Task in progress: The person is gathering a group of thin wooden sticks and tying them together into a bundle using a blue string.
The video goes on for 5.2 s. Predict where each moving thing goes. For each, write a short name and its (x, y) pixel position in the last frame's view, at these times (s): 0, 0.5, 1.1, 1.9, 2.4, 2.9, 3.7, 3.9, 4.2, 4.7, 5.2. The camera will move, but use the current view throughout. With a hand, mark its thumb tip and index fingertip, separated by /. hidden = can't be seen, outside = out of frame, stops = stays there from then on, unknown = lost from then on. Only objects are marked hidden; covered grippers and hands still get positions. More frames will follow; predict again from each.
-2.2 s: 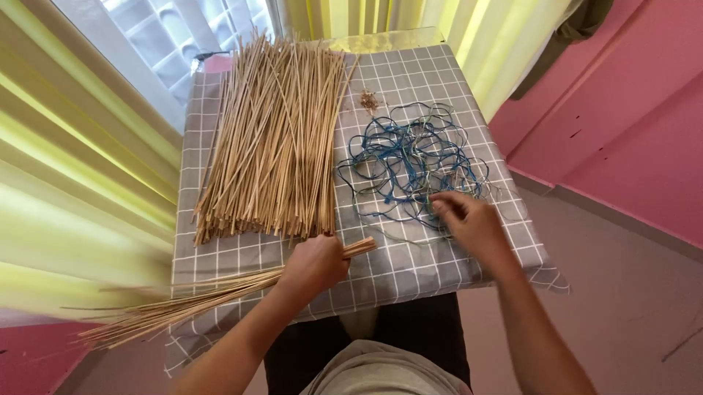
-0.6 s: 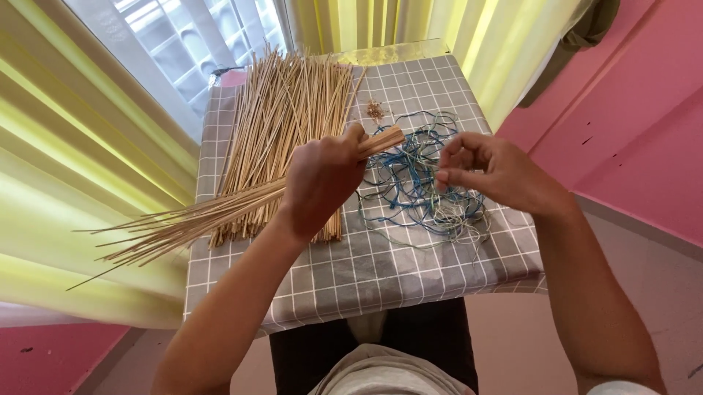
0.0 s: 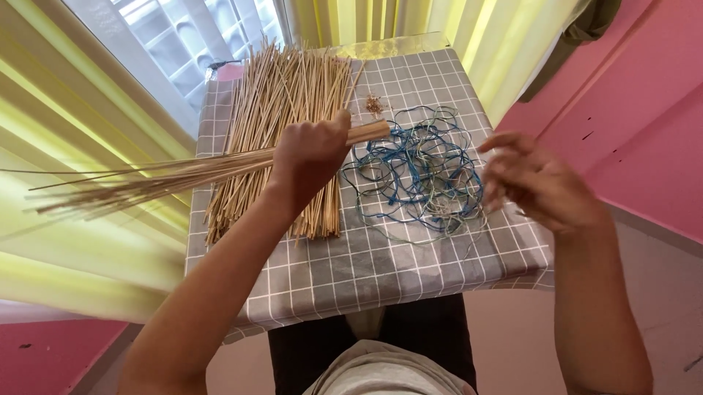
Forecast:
bundle of thin wooden sticks: (225, 167) (250, 156) (186, 108) (48, 209) (142, 181) (201, 205) (228, 222) (230, 225) (228, 225) (225, 227) (218, 228)
whitish string: (423, 165) (403, 155) (259, 191) (82, 94) (245, 174) (295, 190) (332, 216) (342, 222) (338, 222) (336, 214) (344, 219)
whitish string: hidden (428, 199) (437, 164) (432, 118) (450, 65) (452, 144) (485, 202) (502, 210) stops
left hand: (339, 125)/(332, 140) (371, 109)/(361, 114) (205, 86)/(224, 61) (26, 167)/outside (194, 142)/(199, 134) (269, 163)/(275, 152) (308, 180)/(315, 174) (320, 178)/(324, 171) (326, 175)/(329, 174) (327, 176)/(331, 183) (320, 187)/(323, 178)
right hand: (495, 167)/(481, 151) (412, 216)/(404, 194) (430, 157)/(430, 160) (429, 105)/(424, 96) (456, 57)/(435, 25) (461, 134)/(449, 128) (487, 208)/(479, 200) (397, 254)/(393, 250) (353, 256)/(328, 251) (365, 243)/(344, 240) (363, 237)/(349, 235)

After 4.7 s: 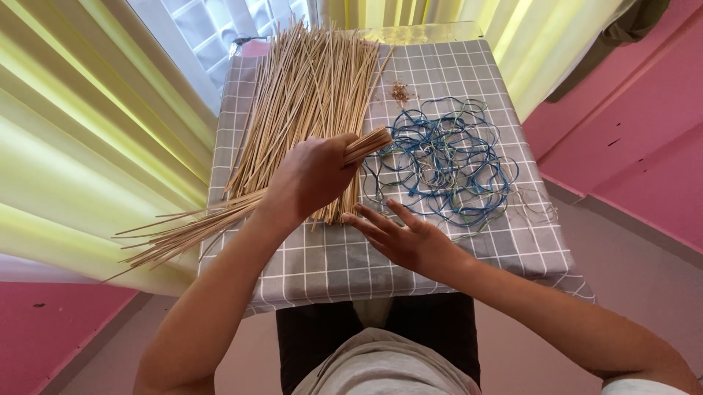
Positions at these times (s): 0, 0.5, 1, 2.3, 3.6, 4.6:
bundle of thin wooden sticks: (250, 203) (241, 204) (237, 219) (241, 227) (243, 243) (253, 246)
whitish string: (360, 200) (369, 205) (387, 189) (384, 192) (384, 205) (391, 218)
left hand: (355, 159)/(358, 167) (346, 171)/(348, 162) (382, 225)/(359, 192) (397, 226)/(371, 211) (380, 208)/(372, 186) (401, 239)/(376, 240)
right hand: (386, 231)/(365, 226) (388, 224)/(374, 221) (400, 184)/(391, 177) (389, 187)/(381, 174) (398, 217)/(390, 211) (390, 207)/(388, 202)

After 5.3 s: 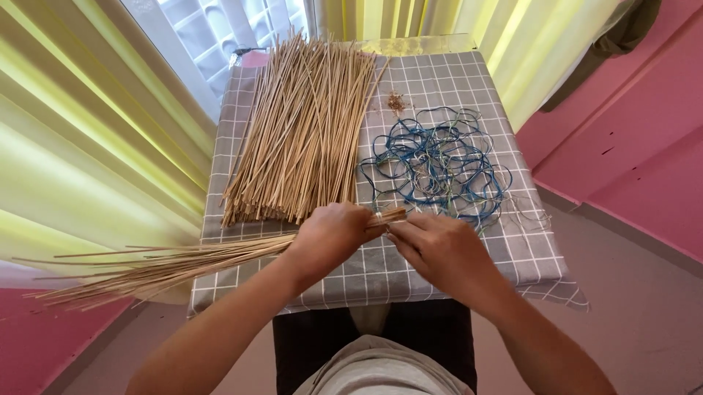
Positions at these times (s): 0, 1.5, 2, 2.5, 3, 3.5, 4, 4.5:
bundle of thin wooden sticks: (236, 251) (242, 255) (226, 251) (221, 254) (243, 265) (222, 257) (233, 258) (211, 253)
whitish string: (381, 218) (386, 224) (367, 203) (368, 211) (376, 220) (368, 213) (377, 223) (363, 204)
left hand: (381, 240)/(365, 241) (388, 240)/(368, 245) (373, 222)/(357, 229) (367, 229)/(351, 234) (381, 240)/(363, 247) (365, 230)/(351, 233) (376, 240)/(360, 248) (358, 222)/(342, 228)
right hand: (390, 235)/(388, 231) (392, 209)/(390, 210) (372, 216)/(370, 211) (382, 218)/(379, 217) (378, 214)/(377, 211) (384, 230)/(380, 227) (375, 209)/(374, 205) (380, 220)/(373, 215)

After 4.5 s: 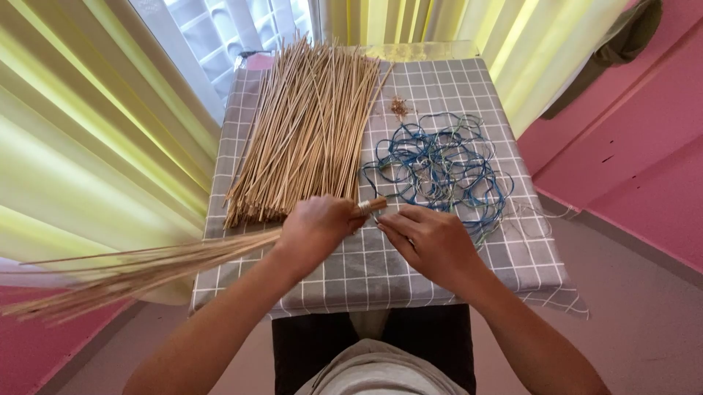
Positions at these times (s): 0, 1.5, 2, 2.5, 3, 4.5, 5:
bundle of thin wooden sticks: (214, 253) (224, 269) (217, 267) (229, 268) (225, 270) (226, 278) (234, 274)
whitish string: (366, 207) (368, 224) (370, 231) (363, 218) (374, 236) (377, 242) (376, 233)
left hand: (361, 226)/(344, 231) (366, 243)/(353, 247) (365, 246)/(349, 252) (365, 237)/(347, 245) (370, 255)/(355, 256) (375, 260)/(352, 264) (375, 251)/(356, 262)
right hand: (383, 224)/(376, 219) (378, 229)/(373, 233) (379, 220)/(377, 218) (374, 229)/(373, 233) (380, 214)/(377, 213) stops

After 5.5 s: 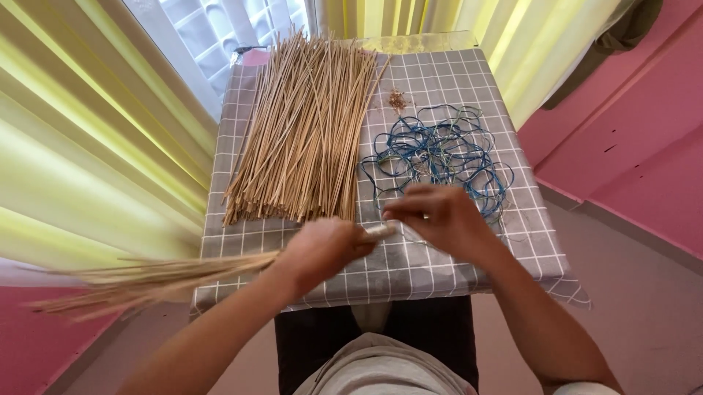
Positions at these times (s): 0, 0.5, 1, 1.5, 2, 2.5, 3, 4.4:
bundle of thin wooden sticks: (225, 269) (220, 256) (230, 263) (231, 269) (254, 289) (256, 290) (305, 299) (355, 321)
whitish string: (377, 232) (358, 205) (380, 224) (378, 234) (394, 254) (399, 264) (394, 239) (392, 227)
left hand: (372, 247)/(355, 260) (358, 226)/(344, 230) (376, 242)/(359, 251) (375, 251)/(357, 259) (390, 273)/(375, 290) (396, 284)/(377, 299) (402, 256)/(384, 293) (375, 236)/(376, 290)
right hand: (389, 216)/(386, 216) (383, 247)/(378, 241) (395, 232)/(386, 225) (391, 244)/(385, 240) (394, 232)/(388, 235) (395, 249)/(383, 246) (397, 241)/(387, 236) (396, 245)/(398, 242)

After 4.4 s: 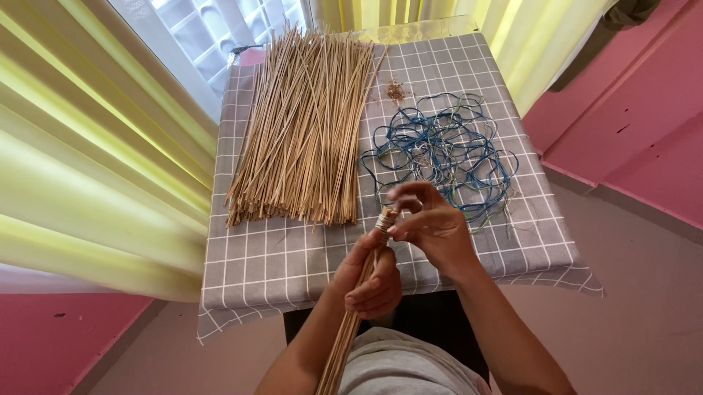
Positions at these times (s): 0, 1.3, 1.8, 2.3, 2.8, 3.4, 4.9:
bundle of thin wooden sticks: (351, 316) (353, 324) (348, 325) (324, 314) (359, 328) (362, 336) (361, 339)
whitish string: (386, 221) (384, 227) (385, 222) (370, 224) (382, 252) (390, 259) (383, 258)
left hand: (370, 230)/(372, 284) (399, 245)/(381, 251) (390, 236)/(383, 237) (372, 231)/(371, 235) (380, 258)/(378, 255) (384, 260)/(382, 259) (385, 265)/(384, 254)
right hand: (390, 238)/(392, 235) (387, 226)/(385, 226) (385, 217)/(385, 209) (369, 218)/(370, 214) (378, 245)/(378, 240) (392, 251)/(387, 250) (383, 256)/(379, 254)

